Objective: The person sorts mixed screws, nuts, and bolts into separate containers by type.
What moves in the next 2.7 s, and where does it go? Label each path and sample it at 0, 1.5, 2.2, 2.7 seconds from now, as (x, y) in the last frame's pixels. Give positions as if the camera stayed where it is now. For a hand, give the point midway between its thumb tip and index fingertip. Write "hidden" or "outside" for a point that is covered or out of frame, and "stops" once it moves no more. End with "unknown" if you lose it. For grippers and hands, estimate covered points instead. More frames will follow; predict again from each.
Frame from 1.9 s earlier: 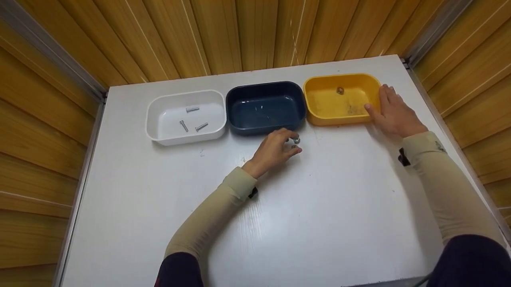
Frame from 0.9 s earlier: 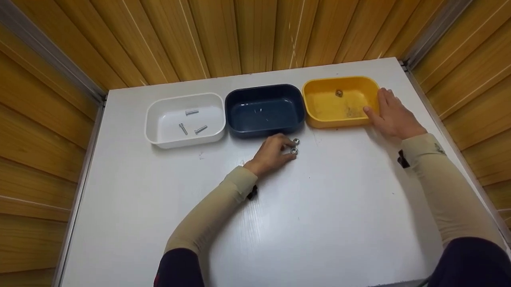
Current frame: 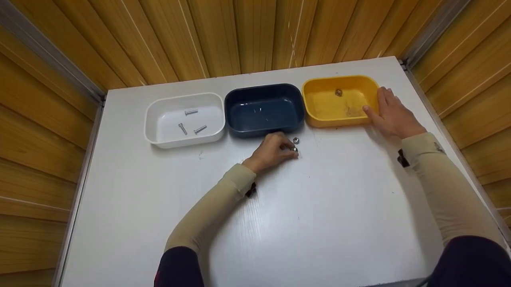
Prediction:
silver hex nut: (295, 149) (313, 131) (320, 115) (326, 103)
left hand: (302, 155) (322, 135) (328, 119) (334, 107)

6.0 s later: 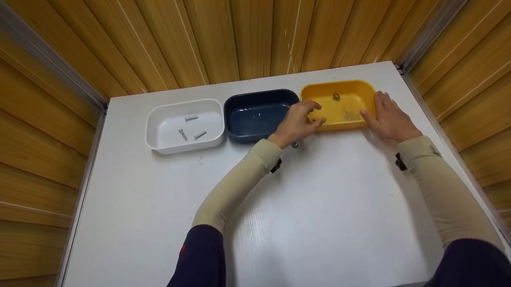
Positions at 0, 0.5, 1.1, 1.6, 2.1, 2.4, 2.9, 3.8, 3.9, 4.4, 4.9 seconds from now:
silver hex nut: (295, 144) (295, 144) (295, 144) (295, 144) (295, 144) (295, 144) (295, 146) (299, 148) (300, 148) (306, 148) (312, 136)
left hand: (328, 117) (323, 130) (317, 139) (304, 148) (298, 149) (297, 151) (301, 153) (306, 153) (306, 153) (312, 153) (318, 141)

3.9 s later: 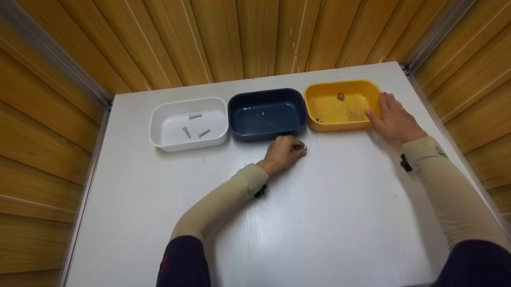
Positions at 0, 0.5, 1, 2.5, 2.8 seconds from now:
silver hex nut: (303, 147) (310, 148) (316, 135) (331, 110) (332, 106)
left hand: (310, 153) (315, 153) (323, 140) (337, 115) (339, 111)

